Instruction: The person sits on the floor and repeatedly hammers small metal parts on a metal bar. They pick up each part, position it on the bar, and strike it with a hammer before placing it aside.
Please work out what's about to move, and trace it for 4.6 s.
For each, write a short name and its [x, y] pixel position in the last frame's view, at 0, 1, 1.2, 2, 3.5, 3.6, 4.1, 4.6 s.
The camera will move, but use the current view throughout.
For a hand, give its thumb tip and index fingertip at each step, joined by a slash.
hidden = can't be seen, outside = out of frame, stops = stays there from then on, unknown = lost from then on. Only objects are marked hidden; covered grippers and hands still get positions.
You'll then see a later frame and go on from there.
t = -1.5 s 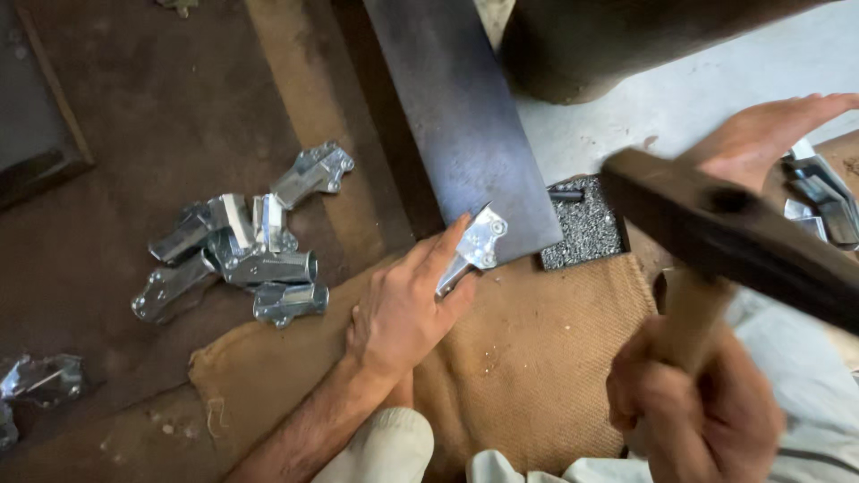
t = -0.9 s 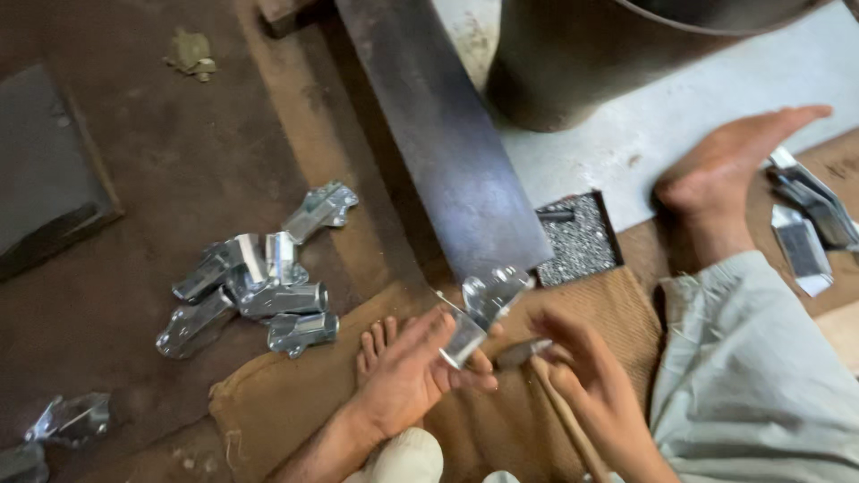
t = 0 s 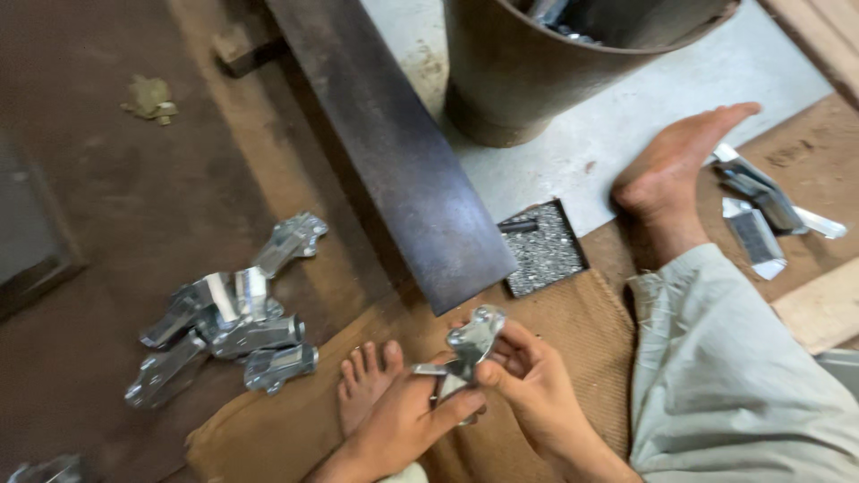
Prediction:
wooden-handled hammer: [524, 392] [524, 392] [524, 392] [541, 386] [517, 298] [546, 325] [498, 294] [542, 323]
shiny metal bracket: [464, 352] [411, 274] [404, 276] [404, 253] [413, 250] stops
left hand: [480, 399]/[471, 382] [401, 257]/[402, 259] [391, 253]/[388, 257] [396, 219]/[398, 233] [416, 226]/[405, 231] stops
right hand: [490, 372]/[483, 318] [582, 256]/[578, 249] [540, 291]/[538, 286] [555, 444]/[566, 416] [549, 364]/[568, 375] [547, 364]/[565, 368] [538, 354]/[555, 371] [550, 359]/[567, 364]

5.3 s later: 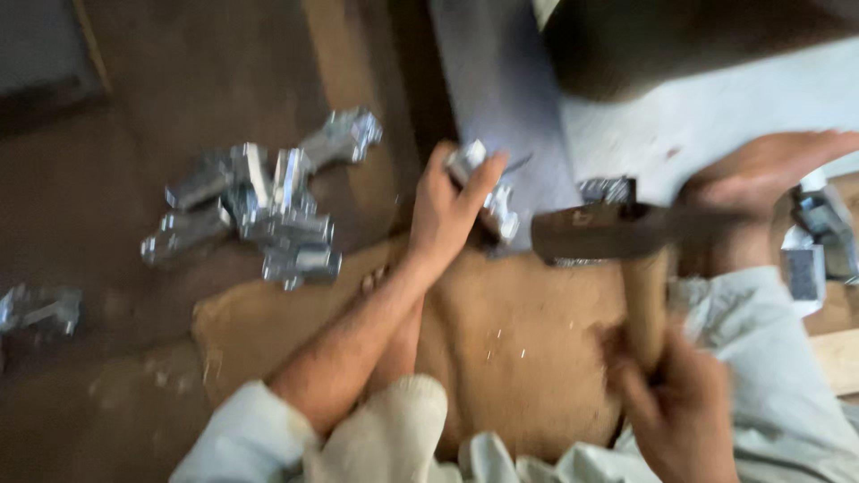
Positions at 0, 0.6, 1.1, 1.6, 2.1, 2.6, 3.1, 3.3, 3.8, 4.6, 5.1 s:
wooden-handled hammer: [643, 275] [561, 367] [550, 380] [550, 380] [550, 380] [578, 336] [562, 257] [608, 295] [565, 265] [673, 299] [566, 375]
shiny metal bracket: [485, 192] [497, 188] [495, 172] [490, 166] [498, 171] [505, 185] [508, 190] [505, 191] [507, 186] [507, 188] [504, 171]
left hand: [496, 163]/[475, 171] [520, 161]/[455, 118] [475, 203]/[469, 165] [465, 181]/[463, 173] [476, 190]/[476, 183] [486, 210]/[483, 192] [490, 217]/[481, 189] [492, 220]/[480, 193] [493, 217]/[483, 187] [492, 217]/[482, 186] [487, 205]/[481, 175]
right hand: [601, 355]/[622, 350] [575, 387]/[577, 405] [553, 342]/[543, 333] [503, 224]/[513, 217] [573, 295]/[572, 280] [573, 405]/[566, 393] [570, 338]/[581, 351] [592, 348]/[610, 349] [549, 316]/[575, 323] [606, 362]/[600, 372] [678, 271]/[675, 283]

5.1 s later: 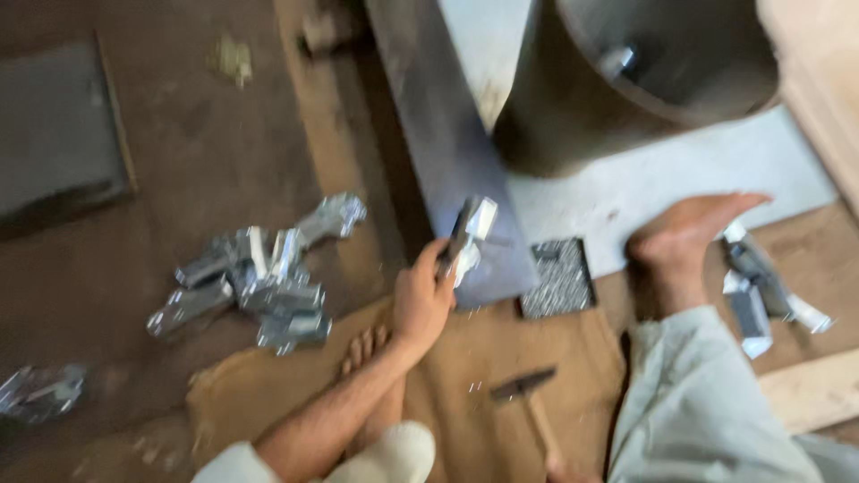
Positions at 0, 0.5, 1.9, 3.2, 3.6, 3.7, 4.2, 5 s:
wooden-handled hammer: [538, 416] [547, 326] [505, 424] hidden hidden hidden hidden [536, 428]
shiny metal bracket: [330, 220] [330, 220] [354, 276] hidden hidden hidden hidden [455, 323]
left hand: [457, 268]/[450, 243] [455, 277]/[444, 260] [337, 274]/[326, 246] unknown
right hand: [623, 313]/[625, 324] [546, 383]/[553, 391] [466, 319]/[471, 309] unknown

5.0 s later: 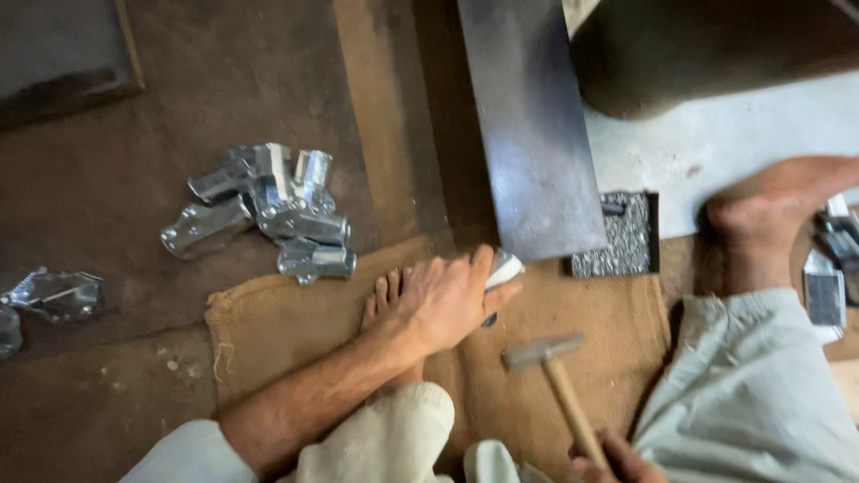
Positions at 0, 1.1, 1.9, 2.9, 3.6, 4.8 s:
wooden-handled hammer: [562, 389] [586, 317] [567, 314] [560, 364] [560, 377] [560, 377]
shiny metal bracket: [499, 275] [502, 268] [501, 270] [509, 339] [445, 310] [468, 280]
left hand: [514, 287]/[478, 272] [518, 281]/[481, 266] [521, 278]/[482, 260] [507, 355]/[530, 282] [439, 306]/[428, 299] [490, 306]/[478, 254]
right hand: [572, 449]/[572, 439] [600, 388]/[610, 383] [593, 362]/[608, 367] [564, 393]/[566, 395] [513, 273]/[530, 257] [541, 351]/[553, 323]

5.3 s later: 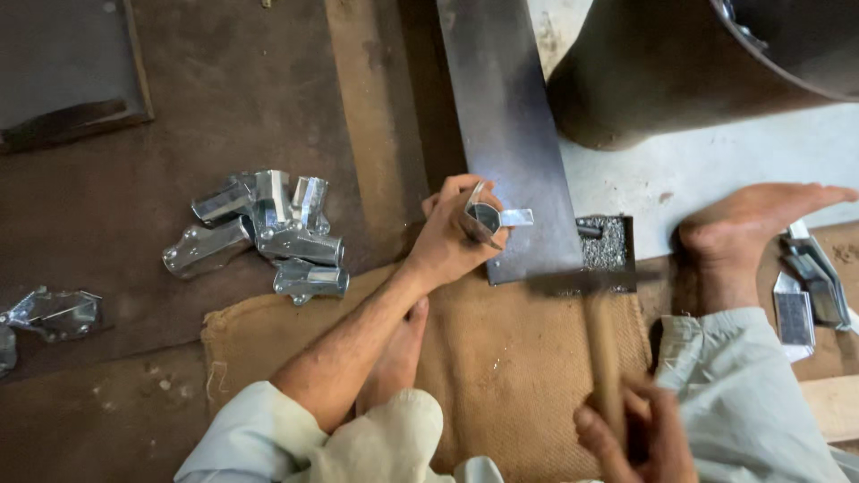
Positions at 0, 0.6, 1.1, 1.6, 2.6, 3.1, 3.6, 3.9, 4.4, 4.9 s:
wooden-handled hammer: [600, 335] [570, 277] [588, 327] [625, 345] [646, 326] [582, 352] [568, 368] [559, 378] [543, 397] [543, 397]
shiny metal bracket: [486, 217] [475, 227] [458, 264] [464, 266] [469, 268] [459, 255] [378, 276] [452, 318] [496, 372] [494, 284]
left hand: [506, 240]/[499, 217] [492, 242]/[482, 220] [477, 281]/[472, 267] [476, 281]/[472, 264] [483, 283]/[477, 266] [477, 292]/[464, 277] [406, 308]/[393, 283] [446, 353]/[460, 335] [477, 433]/[491, 413] [485, 333]/[482, 264]
right hand: [584, 416]/[614, 385] [588, 364]/[613, 320] [584, 404]/[580, 414] [606, 410]/[594, 415] [610, 386]/[628, 391] [567, 394]/[572, 419] [499, 353]/[526, 341] [499, 369]/[494, 312] [500, 413]/[475, 350] [591, 359]/[568, 347]

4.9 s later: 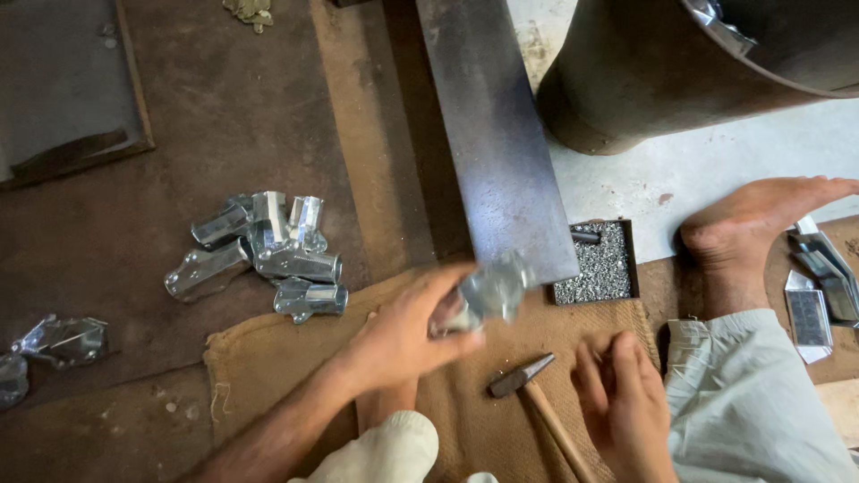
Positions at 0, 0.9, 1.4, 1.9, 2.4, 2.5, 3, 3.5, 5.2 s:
wooden-handled hammer: [542, 407] [542, 407] [582, 389] [573, 307] [560, 316] [573, 368] [536, 398] [542, 417] [574, 358]
shiny metal bracket: [486, 295] [487, 238] [497, 257] [503, 257] [511, 255] [505, 254] [483, 269] [465, 243] [494, 271]
left hand: [479, 345]/[474, 276] [487, 271]/[486, 205] [493, 284]/[504, 224] [494, 286]/[514, 230] [490, 282]/[514, 226] [486, 284]/[504, 226] [478, 296]/[482, 234] [464, 280]/[463, 212] [485, 306]/[495, 240]
right hand: [590, 367]/[567, 355] [524, 324]/[543, 301] [582, 447]/[575, 443] [585, 367]/[590, 380] [562, 378]/[565, 388] [557, 403]/[558, 420] [555, 401]/[552, 389] [521, 267]/[538, 249] [574, 380]/[568, 415]

